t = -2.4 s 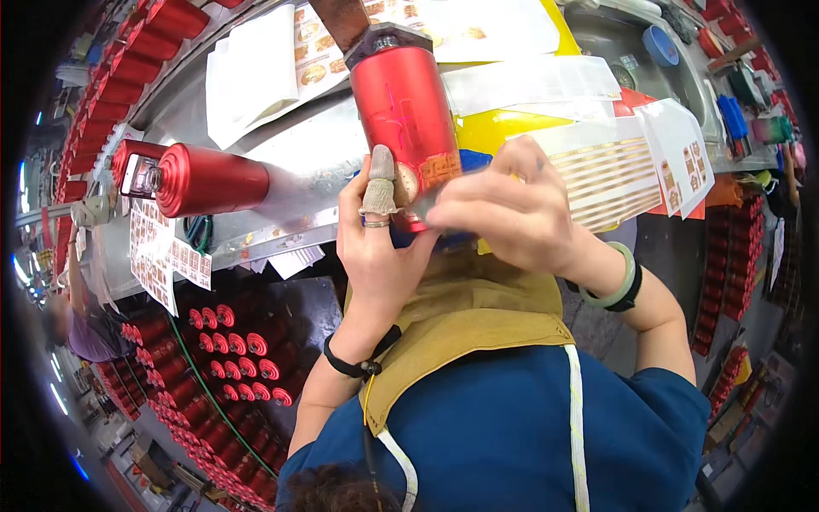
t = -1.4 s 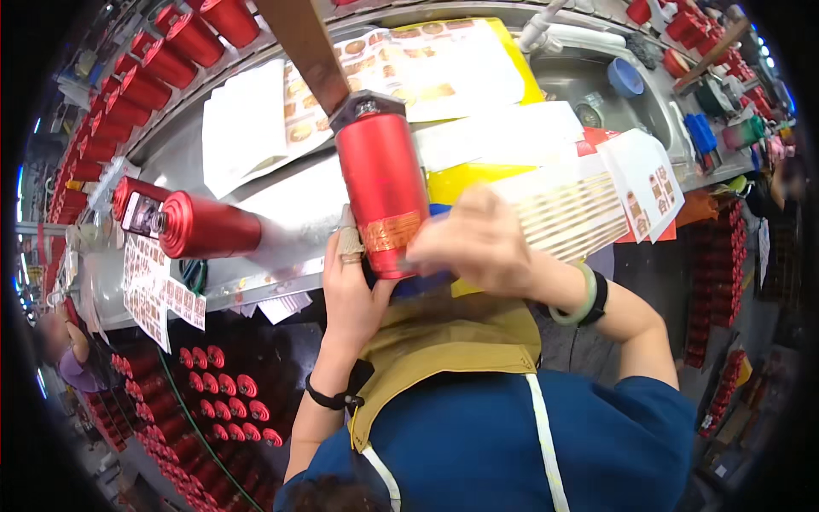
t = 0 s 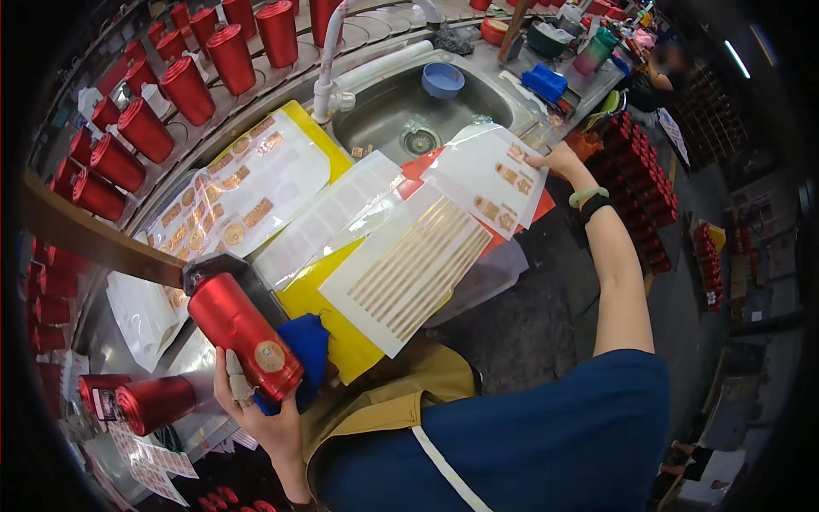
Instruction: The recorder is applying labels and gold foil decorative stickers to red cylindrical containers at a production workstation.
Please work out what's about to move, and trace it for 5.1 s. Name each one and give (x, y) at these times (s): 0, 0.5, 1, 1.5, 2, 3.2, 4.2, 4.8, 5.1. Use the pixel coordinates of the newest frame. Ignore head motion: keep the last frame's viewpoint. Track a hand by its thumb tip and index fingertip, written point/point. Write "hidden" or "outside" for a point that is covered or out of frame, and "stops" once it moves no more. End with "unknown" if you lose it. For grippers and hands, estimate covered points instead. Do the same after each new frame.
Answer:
dark flat scraper: hidden hidden hidden hidden (244, 268) (231, 272) (233, 270) (232, 269) (237, 245)
gold Chinese character decal: (522, 155) (538, 168) (410, 131) (369, 136) (226, 318) (232, 320) stops
left hand: (286, 381)/(229, 353) (285, 382)/(226, 354) (296, 381)/(232, 356) (294, 374)/(226, 346) (298, 376)/(232, 339) (245, 333)/(224, 309) stops
right hand: (525, 162)/(539, 156) (546, 168)/(551, 175) (401, 120)/(406, 111) (367, 127)/(368, 121) (217, 283)/(205, 285) (213, 295)/(201, 282) (218, 294)/(203, 281) (218, 295)/(203, 278) (213, 269)/(207, 254)

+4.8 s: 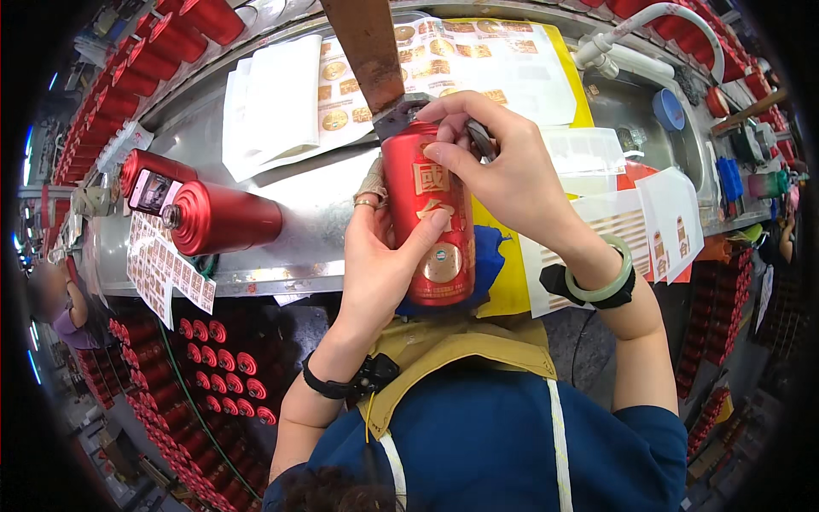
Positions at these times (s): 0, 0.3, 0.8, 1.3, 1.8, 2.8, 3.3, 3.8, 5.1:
dark flat scraper: (481, 138) (502, 119) (495, 169) (494, 172) (495, 174) (492, 173) (492, 171) (496, 180) (494, 200)
right hand: (440, 151)/(431, 121) (453, 121)/(449, 100) (440, 167)/(449, 132) (442, 165)/(452, 129) (435, 178)/(451, 131) (431, 178)/(450, 135) (433, 176)/(450, 133) (442, 183)/(455, 133) (438, 215)/(457, 144)

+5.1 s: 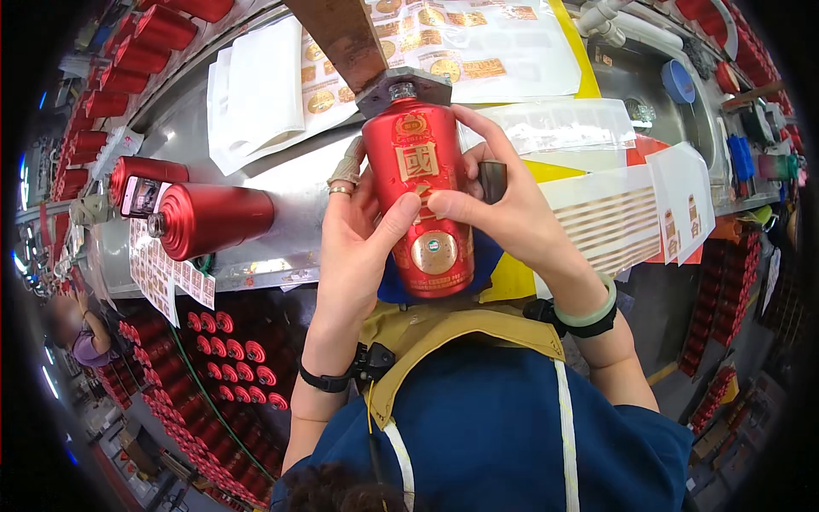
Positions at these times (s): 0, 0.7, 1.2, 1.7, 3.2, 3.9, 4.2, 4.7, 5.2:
dark flat scraper: (493, 180) (500, 177) (496, 176) (498, 179) (366, 100) (450, 74) (488, 66) (542, 95) (406, 198)
left hand: (418, 197)/(372, 140) (421, 202)/(373, 140) (398, 187)/(371, 142) unknown
right hand: (431, 200)/(451, 120) (448, 187)/(447, 119) (446, 184)/(449, 121) (449, 213)/(449, 123) (403, 91)/(373, 74) (459, 263)/(445, 293) (504, 80)/(508, 49) (551, 99)/(556, 66) (447, 209)/(423, 210)

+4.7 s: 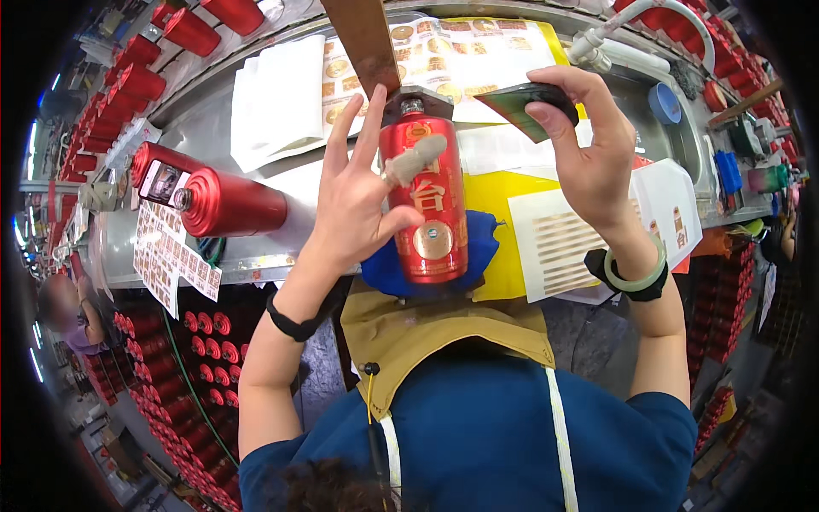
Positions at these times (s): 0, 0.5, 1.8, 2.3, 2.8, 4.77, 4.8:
dark flat scraper: (525, 108) (413, 190) (440, 200) (430, 284) (445, 195) (587, 197) (586, 198)
gold Chinese character decal: (424, 170) (421, 164) (394, 172) (388, 177) (434, 162) stops
left hand: (441, 226)/(436, 148) (443, 276)/(389, 202) (423, 257)/(382, 205) (425, 262)/(387, 197) (440, 264)/(384, 199) (422, 261)/(382, 210) (420, 261)/(381, 210)
right hand: (532, 112)/(534, 84) (446, 202)/(426, 199) (459, 212)/(446, 207) (455, 282)/(446, 287) (456, 205)/(451, 193) (561, 197)/(581, 200) (561, 199)/(580, 202)

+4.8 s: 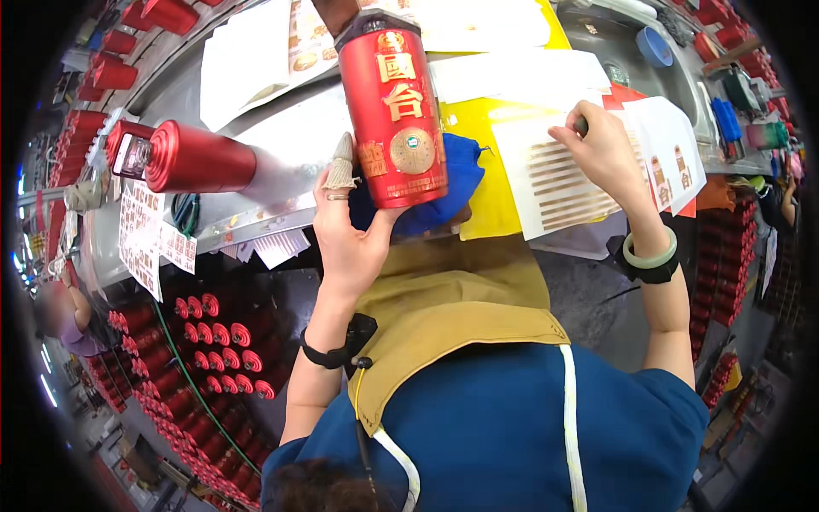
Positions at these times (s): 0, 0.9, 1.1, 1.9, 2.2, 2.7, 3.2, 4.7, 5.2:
dark flat scraper: (580, 125) (572, 130) (573, 125) (579, 107) (575, 133) (482, 197) (493, 192) (507, 186) (508, 186)
gold Chinese character decal: (399, 78) (419, 75) (420, 73) (417, 74) hidden hidden hidden (413, 74) (392, 77)
thin gold foil strip: hidden (582, 153) (578, 147) (548, 105) (525, 114) (410, 201) (419, 199) stops
left hand: (399, 198)/(350, 143) (407, 194)/(347, 140) (412, 194)/(354, 139) (405, 193)/(351, 141) (407, 194)/(360, 145) (386, 210)/(353, 145) (399, 199)/(356, 141) (396, 204)/(360, 177) (404, 197)/(370, 173)
right hand: (552, 127)/(574, 130) (549, 141)/(559, 130) (551, 144)/(559, 126) (557, 109)/(558, 106) (542, 123)/(545, 120) (429, 198)/(440, 195) (445, 192)/(456, 189) (456, 190)/(467, 191) (455, 187)/(463, 185)

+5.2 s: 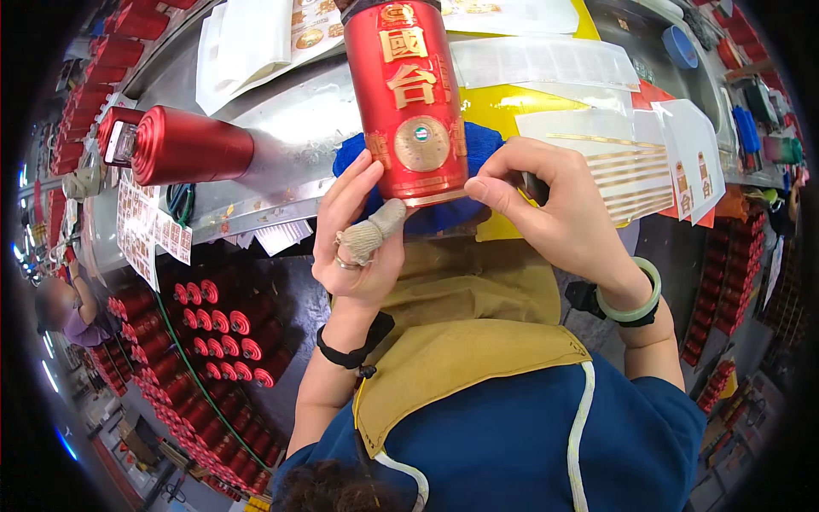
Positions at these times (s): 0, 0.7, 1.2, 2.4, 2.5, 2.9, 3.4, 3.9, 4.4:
dark flat scraper: (535, 188) (530, 187) (530, 187) (530, 185) (530, 185) (529, 186) (521, 185) (530, 177) (505, 201)
gold Chinese character decal: (407, 56) (372, 63) (353, 70) hidden hidden hidden hidden hidden hidden
left hand: (416, 193)/(378, 167) (403, 203)/(358, 173) (413, 197)/(371, 172) (400, 199)/(363, 179) (411, 200)/(382, 180) (396, 201)/(379, 183) (412, 201)/(392, 186) (406, 199)/(363, 177) (432, 206)/(379, 172)
right hand: (475, 186)/(483, 183) (474, 186)/(482, 183) (471, 188)/(480, 184) (473, 185)/(482, 185) (477, 183)/(485, 183) (471, 186)/(478, 181) (461, 193)/(472, 186) (502, 172)/(503, 153) (487, 185)/(484, 168)

